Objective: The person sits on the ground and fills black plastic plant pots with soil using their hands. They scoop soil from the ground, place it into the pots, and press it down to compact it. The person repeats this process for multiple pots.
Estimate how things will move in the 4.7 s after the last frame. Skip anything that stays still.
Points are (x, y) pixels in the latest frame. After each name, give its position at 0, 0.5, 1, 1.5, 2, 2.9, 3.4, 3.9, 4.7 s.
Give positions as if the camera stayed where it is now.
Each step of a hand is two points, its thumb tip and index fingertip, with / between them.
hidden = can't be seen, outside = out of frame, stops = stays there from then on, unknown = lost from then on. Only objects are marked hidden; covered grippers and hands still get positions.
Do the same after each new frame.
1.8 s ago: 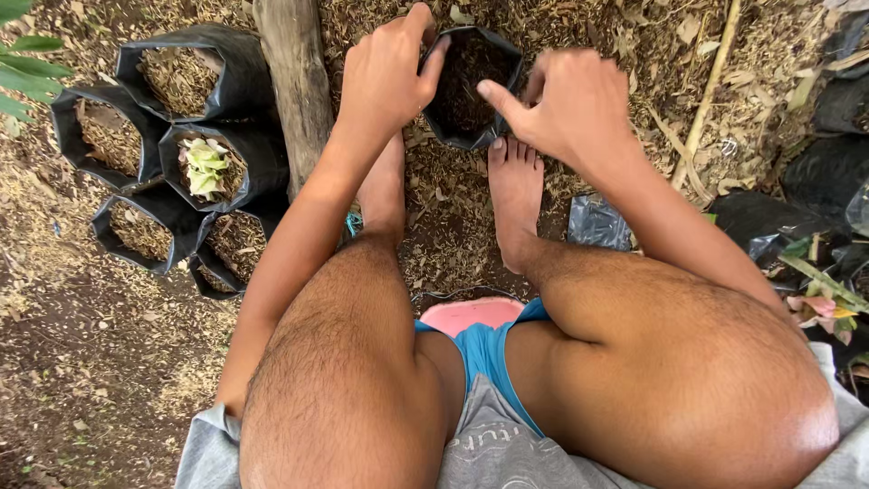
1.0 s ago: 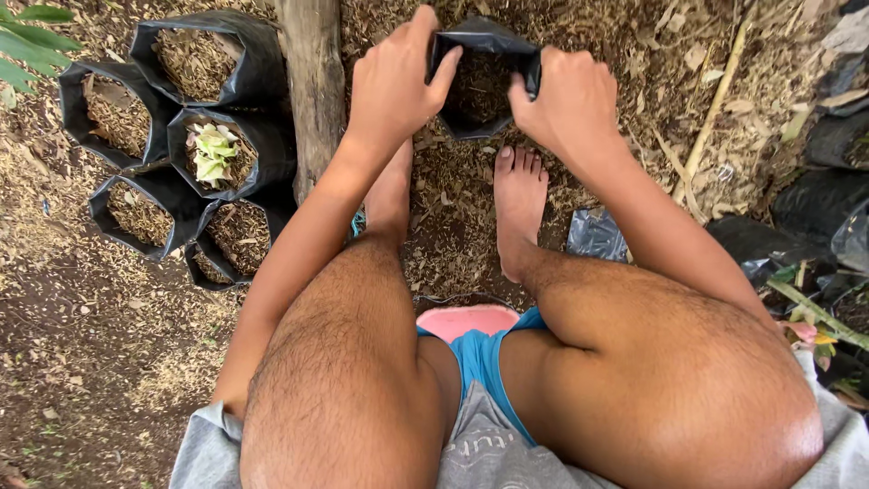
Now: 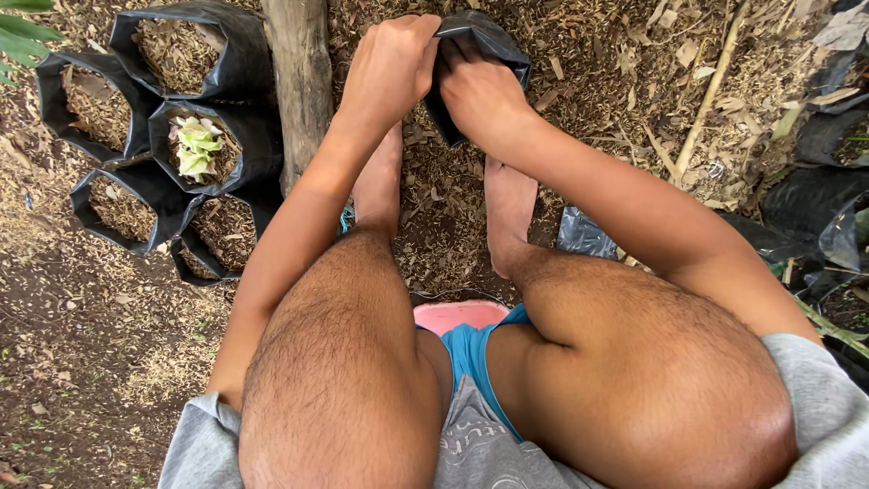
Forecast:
black plastic plant bag: (478, 71) (458, 63) (468, 75) (460, 64) (445, 71) (451, 74) (450, 81) stops
left hand: (434, 37)/(432, 29) (424, 16)/(420, 13) (427, 25)/(409, 28) (419, 62)/(395, 65) (412, 49)/(401, 50) (410, 54)/(391, 56) (401, 71)/(388, 68) (384, 92)/(386, 85) (405, 77)/(392, 57)
right hand: (456, 93)/(452, 74) (442, 85)/(441, 78) (499, 92)/(533, 97) (520, 12)/(525, 11) (443, 102)/(459, 90) (456, 93)/(434, 74) (483, 79)/(510, 75) (501, 83)/(516, 82) (495, 65)/(495, 42)

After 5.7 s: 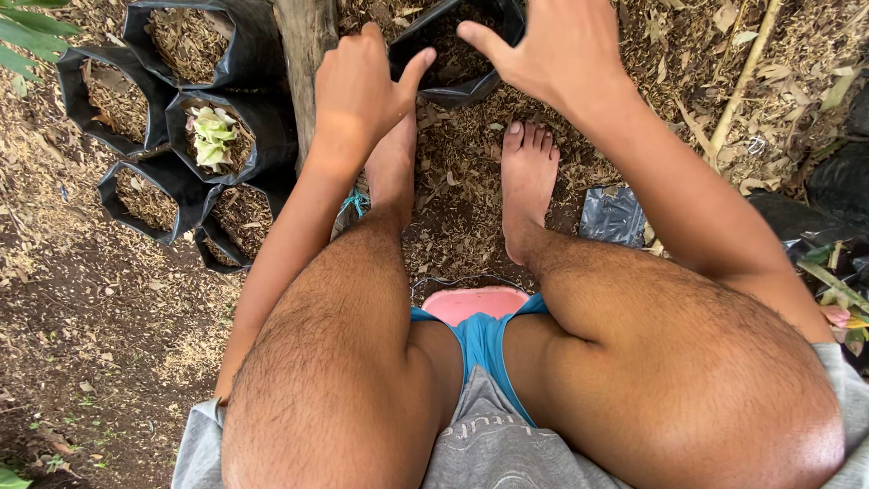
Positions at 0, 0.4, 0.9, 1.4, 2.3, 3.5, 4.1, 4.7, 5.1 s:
black plastic plant bag: (456, 49) (459, 51) (419, 89) (422, 90) (457, 43) (474, 38) (474, 36) (491, 20) (484, 22)
left hand: (415, 53)/(378, 61) (406, 70)/(399, 97) (397, 111)/(393, 122) (418, 61)/(397, 41) (418, 15)/outside outside (447, 24)/outside outside outside
right hand: (485, 39)/outside (516, 68)/(523, 89) (465, 92)/(474, 107) (457, 97)/(456, 83) (452, 84)/(448, 69) (529, 82)/(521, 101) (518, 38)/(501, 18) (458, 31)/(464, 38) (477, 57)/(473, 24)

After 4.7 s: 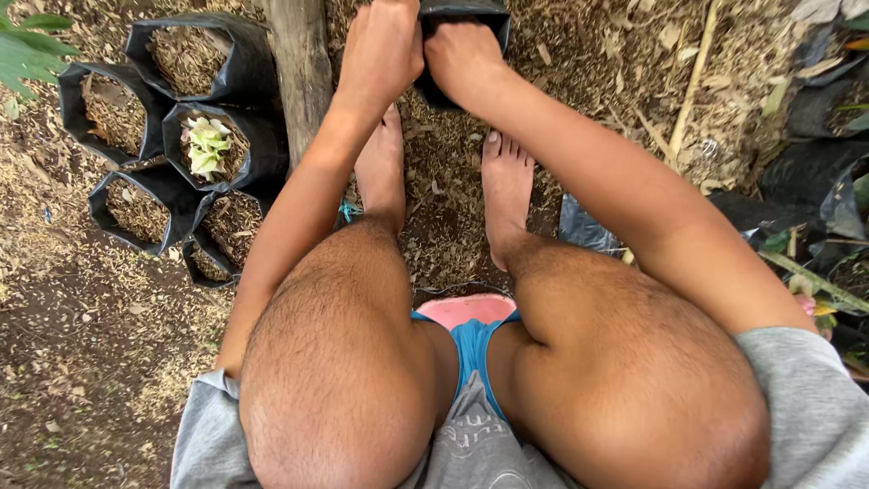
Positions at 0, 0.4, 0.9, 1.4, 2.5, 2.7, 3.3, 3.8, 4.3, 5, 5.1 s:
black plastic plant bag: (463, 43) (457, 43) (457, 64) (444, 100) (447, 99) (442, 105) (466, 92) (465, 93) (458, 88) (459, 106) (461, 100)
left hand: (407, 20)/(408, 16) (424, 24)/outside (407, 26)/(402, 28) (401, 75)/(392, 78) (418, 53)/(406, 62) (427, 65)/(411, 52) (420, 90)/(407, 89) (419, 68)/(410, 72) (417, 66)/(411, 74) (424, 74)/(408, 81) (413, 89)/(398, 103)
right hand: (434, 54)/(439, 60) (452, 74)/(447, 45) (492, 80)/(506, 98) (478, 90)/(502, 97) (447, 109)/(439, 95) (464, 106)/(466, 88) (511, 45)/(531, 51) (453, 112)/(446, 94) (436, 109)/(440, 110) (507, 114)/(525, 123) (511, 82)/(524, 89)

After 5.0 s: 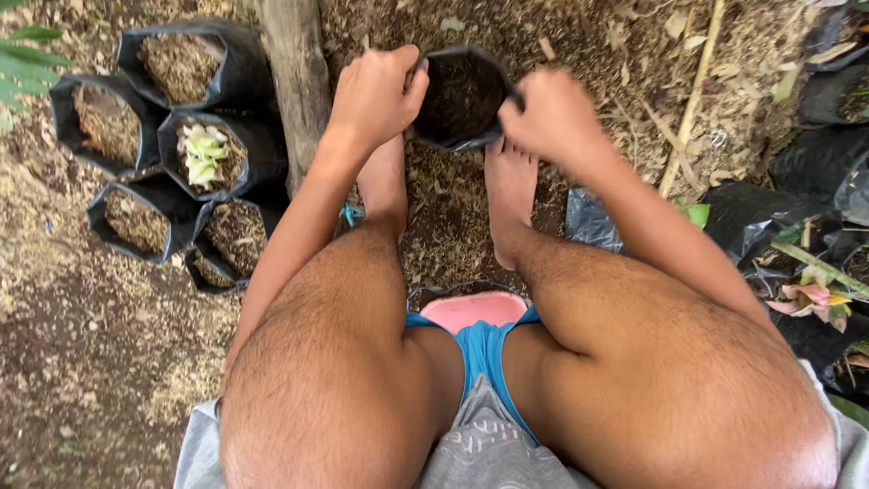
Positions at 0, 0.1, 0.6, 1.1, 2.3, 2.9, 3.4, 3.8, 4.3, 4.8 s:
black plastic plant bag: (462, 98) (464, 92) (441, 109) (458, 106) (471, 92) (461, 104) (462, 106) (462, 103) (457, 113) (472, 82)
left hand: (426, 65)/(409, 73) (415, 82)/(399, 96) (415, 84)/(401, 78) (413, 82)/(397, 86) (423, 82)/(406, 93) (413, 84)/(401, 89) (420, 86)/(407, 94) (420, 87)/(409, 98) (416, 79)/(408, 69) (425, 69)/(410, 81)
right hand: (512, 105)/(531, 113) (516, 71)/(529, 78) (468, 126)/(442, 111) (437, 124)/(438, 109) (520, 58)/(531, 65) (447, 123)/(437, 98) (442, 126)/(437, 89) (432, 127)/(436, 89) (477, 120)/(460, 101) (530, 60)/(536, 71)

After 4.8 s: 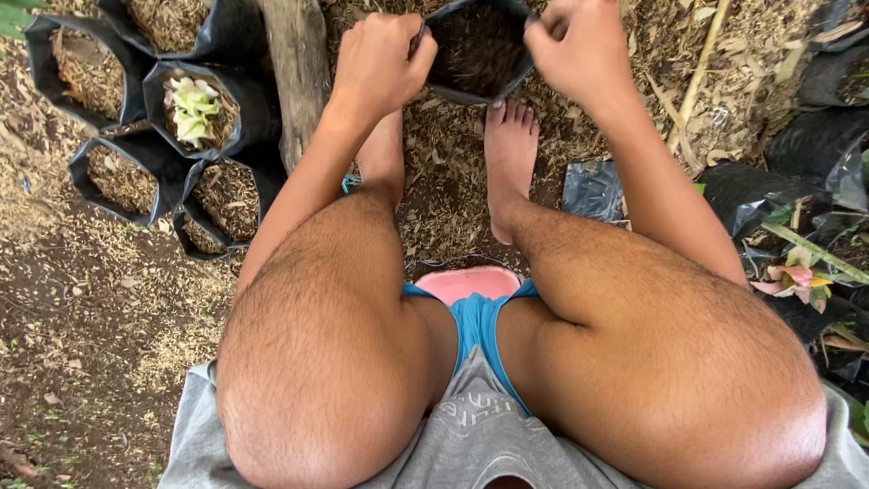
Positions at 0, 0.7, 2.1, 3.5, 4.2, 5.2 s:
black plastic plant bag: (475, 49) (473, 54) (465, 50) (442, 51) (422, 67) (380, 67)
left hand: (428, 33)/(412, 45) (424, 35)/(419, 32) (414, 44)/(396, 50) (408, 28)/(402, 14) (373, 40)/(367, 46) (332, 29)/(319, 43)
right hand: (537, 29)/(542, 41) (456, 70)/(448, 43) (530, 16)/(536, 29) (478, 96)/(454, 82) (507, 74)/(506, 49) outside

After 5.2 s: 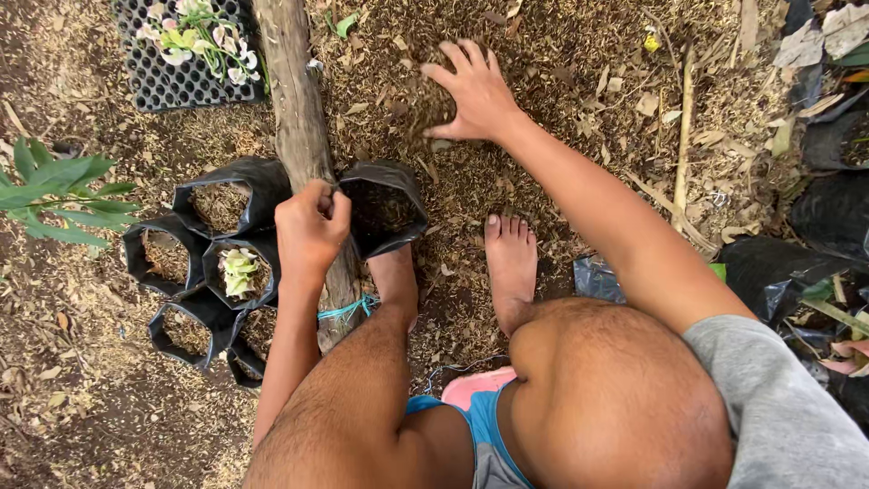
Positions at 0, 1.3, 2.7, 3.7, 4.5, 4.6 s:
black plastic plant bag: (380, 208) (387, 202) (451, 163) (445, 156) (450, 161) (453, 160)
handful of soil: hidden hidden hidden (442, 147) (448, 170) (448, 170)
left hand: (339, 189)/(329, 200) (345, 206)/(343, 197) (405, 157)/(396, 160) (413, 132)/(400, 124) (407, 146)/(396, 146) (406, 147)/(396, 149)
right hand: (424, 137)/(419, 63) (460, 167)/(458, 81) unknown

